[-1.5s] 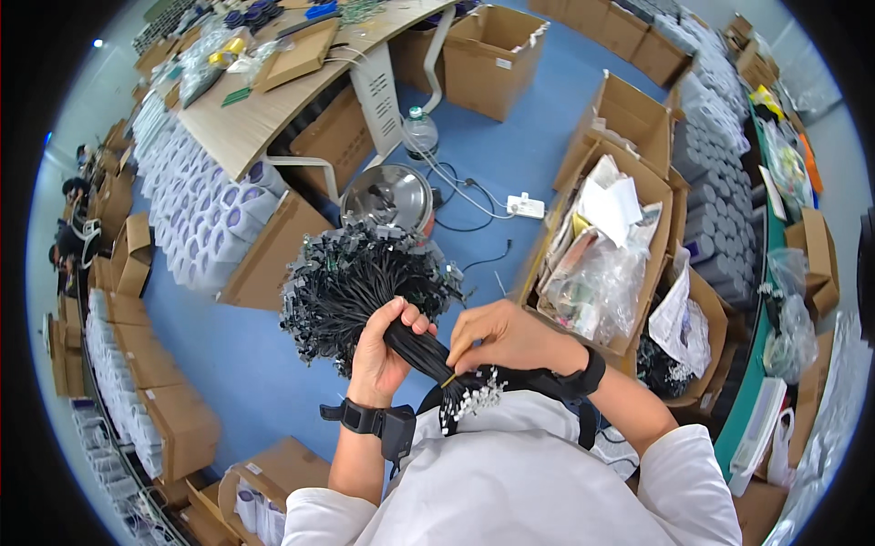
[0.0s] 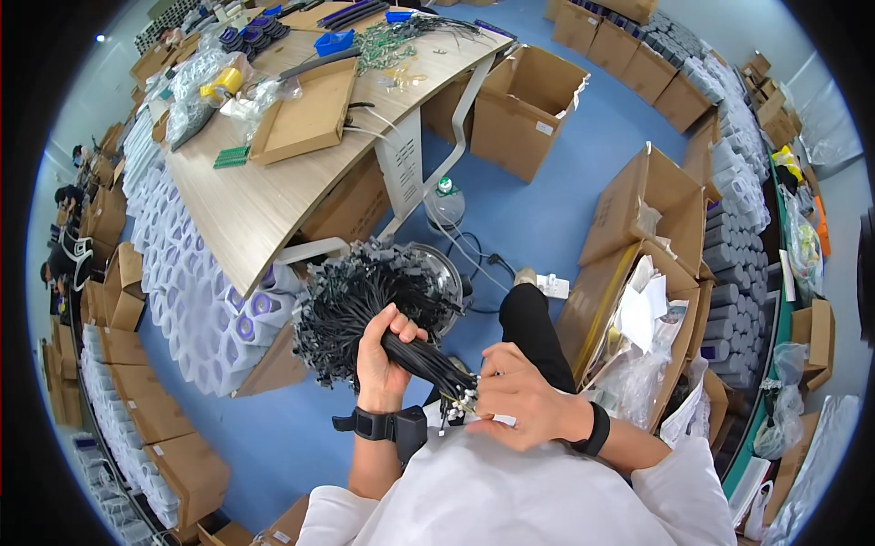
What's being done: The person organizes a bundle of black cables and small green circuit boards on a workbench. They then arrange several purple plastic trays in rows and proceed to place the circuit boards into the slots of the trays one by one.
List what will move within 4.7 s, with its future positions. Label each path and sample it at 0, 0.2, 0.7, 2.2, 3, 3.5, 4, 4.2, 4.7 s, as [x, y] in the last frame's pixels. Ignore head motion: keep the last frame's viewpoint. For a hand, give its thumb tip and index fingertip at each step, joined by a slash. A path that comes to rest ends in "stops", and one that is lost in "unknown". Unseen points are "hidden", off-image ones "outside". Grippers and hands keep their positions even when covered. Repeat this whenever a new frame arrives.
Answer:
bundle of black cables: [383, 328] [385, 308] [438, 181] [461, 100] [458, 143] [497, 168] [538, 191] [535, 192] [531, 194]
yellow rubber band: [459, 403] [462, 362] [522, 174] [505, 54] hidden hidden hidden hidden hidden
left hand: [386, 305]/[385, 320] [378, 286]/[376, 301] [421, 166]/[429, 173] [432, 100]/[448, 99] [441, 158]/[456, 153] [500, 191]/[514, 184] [551, 215]/[559, 204] stops
right hand: [475, 426]/[493, 415] [484, 374]/[498, 363] [540, 179]/[542, 177] [513, 51]/[513, 55] [447, 59]/[447, 59] [365, 76]/[366, 90] [359, 87]/[355, 96] [363, 91]/[359, 101] [349, 92]/[344, 104]

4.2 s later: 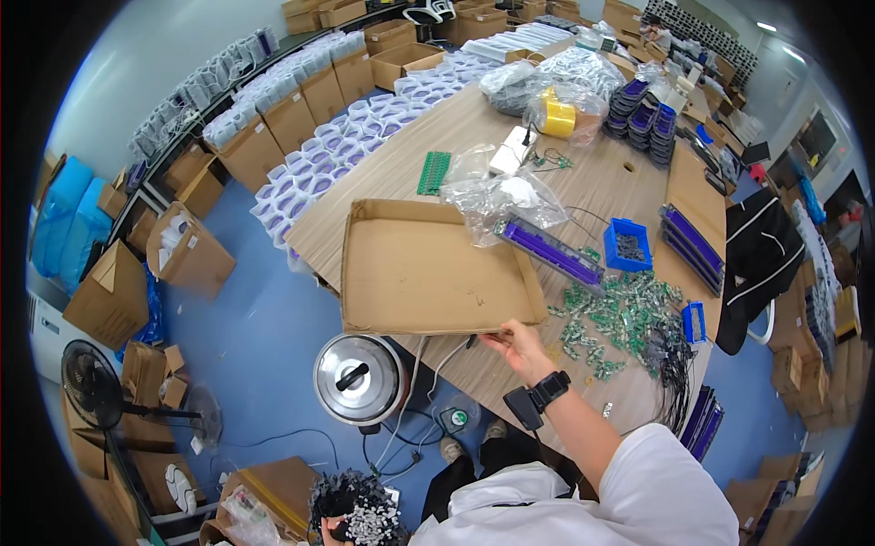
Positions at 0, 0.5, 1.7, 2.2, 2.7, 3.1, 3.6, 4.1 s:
bundle of black cables: [355, 511] [354, 507] [364, 477] [378, 473] [357, 470] [357, 471] [349, 474] [333, 464]
shallow cardboard tray: [437, 269] [374, 260] [356, 236] stops
yellow rubber band: hidden hidden hidden [377, 497] [390, 515] [384, 527] [396, 522] [386, 527]
left hand: [322, 516]/[329, 526] [326, 515]/[334, 526] [354, 472]/[370, 476] [376, 468]/[385, 472] [358, 461]/[363, 464] [359, 462]/[359, 471] [339, 459]/[337, 468] [318, 444]/[324, 458]
right hand: [501, 323]/[495, 319] [464, 312]/[454, 308] [373, 492]/[366, 485] [386, 494]/[389, 494] [401, 516]/[417, 516] [395, 527]/[412, 528] [419, 526]/[426, 521] [393, 542]/[395, 541]

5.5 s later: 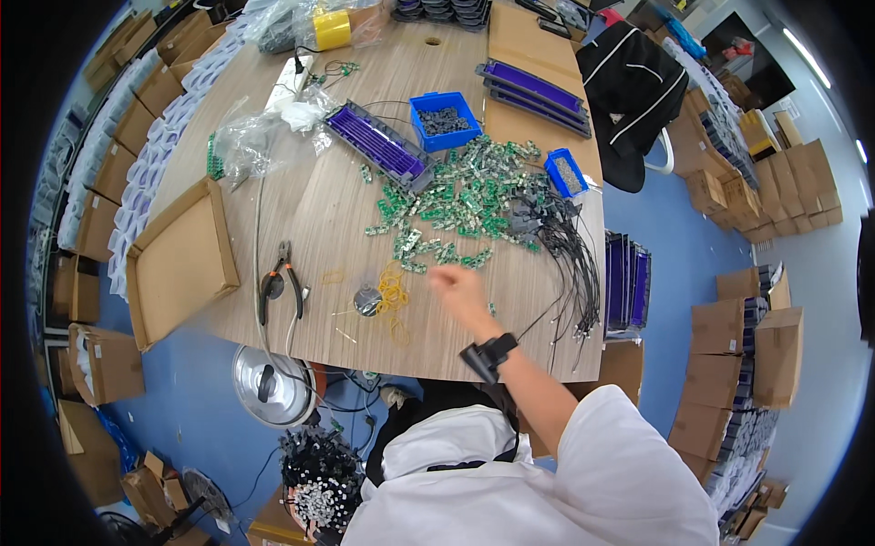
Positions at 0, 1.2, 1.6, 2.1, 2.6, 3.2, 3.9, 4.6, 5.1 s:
bundle of black cables: [323, 480] [324, 474] [322, 482] [313, 478] [331, 483] [372, 511] [443, 514] [690, 462] [741, 415]
left hand: [289, 480]/[290, 475] [293, 484]/[295, 486] [294, 495]/[297, 502] [281, 483]/[284, 490] [303, 483]/[304, 490] [340, 510]/[341, 518] [427, 514]/[431, 518] [696, 453]/[692, 458] [741, 425]/[733, 427]
right hand: [436, 281]/[435, 272] [443, 264]/[448, 247] [349, 293]/[335, 274] [394, 329]/[381, 314] [495, 399]/[494, 384] [497, 399]/[488, 374] [663, 537]/[665, 529] [689, 530]/[690, 525] [729, 434]/[736, 422]

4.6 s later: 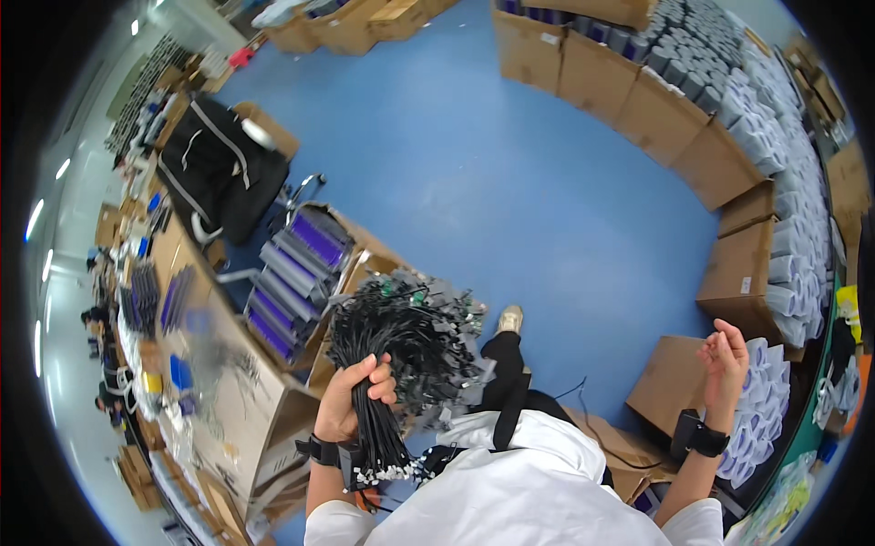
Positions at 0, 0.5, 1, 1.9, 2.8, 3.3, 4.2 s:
bundle of black cables: [396, 362] [472, 141] [437, 72] [312, 82] [258, 95] [247, 113] [239, 133]
left hand: [366, 357]/[385, 359] [467, 162]/[475, 178] [436, 80]/[442, 96] [329, 77]/[332, 80] [272, 80]/[275, 78] [258, 95]/[265, 98] [248, 118]/[256, 118]
right hand: [718, 333]/[715, 319] [546, 159]/[552, 120] [470, 59]/[468, 53] [325, 56]/[321, 55] [245, 94]/[242, 94] [237, 107]/[230, 109] [234, 123]/[227, 126]

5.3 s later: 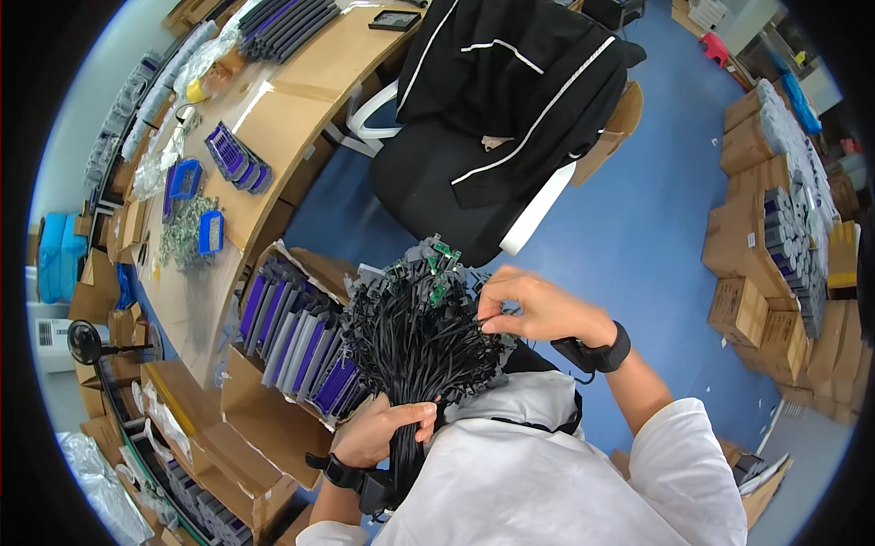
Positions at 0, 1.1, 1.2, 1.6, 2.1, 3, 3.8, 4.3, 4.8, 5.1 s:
bundle of black cables: [421, 344] [411, 351] [411, 352] [405, 360] [399, 363] [398, 353] [398, 351] [402, 349] stops
left hand: [431, 406]/[436, 409] [422, 410]/[429, 417] [419, 411]/[426, 418] [406, 420]/[414, 422] [399, 426]/[408, 428] [397, 411]/[399, 424] [400, 411]/[409, 413] [403, 411]/[413, 411] [405, 410]/[414, 410] [408, 409]/[404, 429]
right hand: [484, 326]/[491, 317] [488, 306]/[483, 284] [487, 321]/[482, 300] [469, 313]/[460, 309] [461, 306]/[458, 295] [463, 312]/[464, 303] [469, 296]/[475, 281] [468, 286]/[465, 258] [502, 295]/[498, 281] [499, 302]/[496, 286]

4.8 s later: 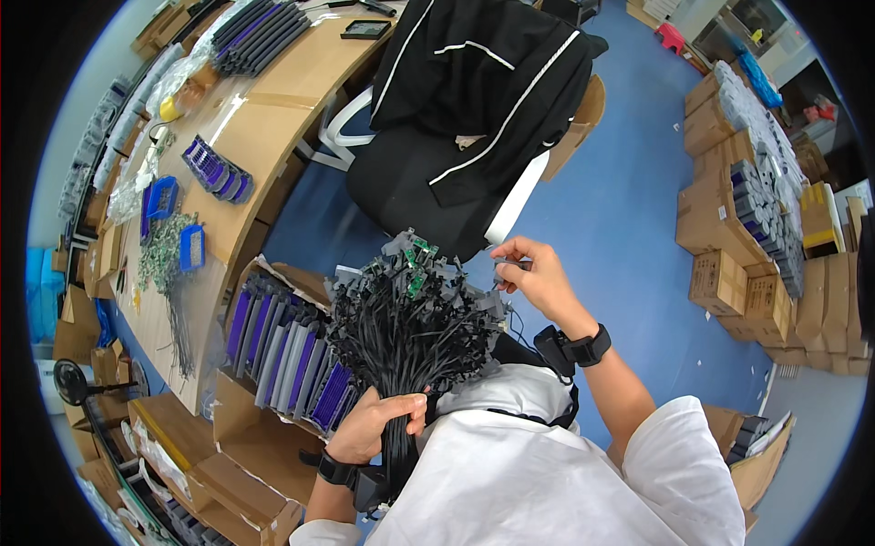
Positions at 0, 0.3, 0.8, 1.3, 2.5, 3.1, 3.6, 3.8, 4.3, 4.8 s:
left hand: [420, 398]/[428, 399] [423, 396]/[422, 418] [426, 402]/[427, 420] [426, 400]/[432, 408] [432, 398]/[433, 414] [439, 398]/[442, 409] [440, 398]/[445, 398] stops
right hand: [501, 272]/[494, 260] [498, 280]/[492, 265] [488, 319]/[482, 298] [497, 321]/[497, 311] [485, 347]/[489, 336] [485, 318]/[479, 301] [518, 319]/[504, 288] [510, 313]/[490, 300] [499, 312]/[496, 303] [497, 341]/[493, 326]

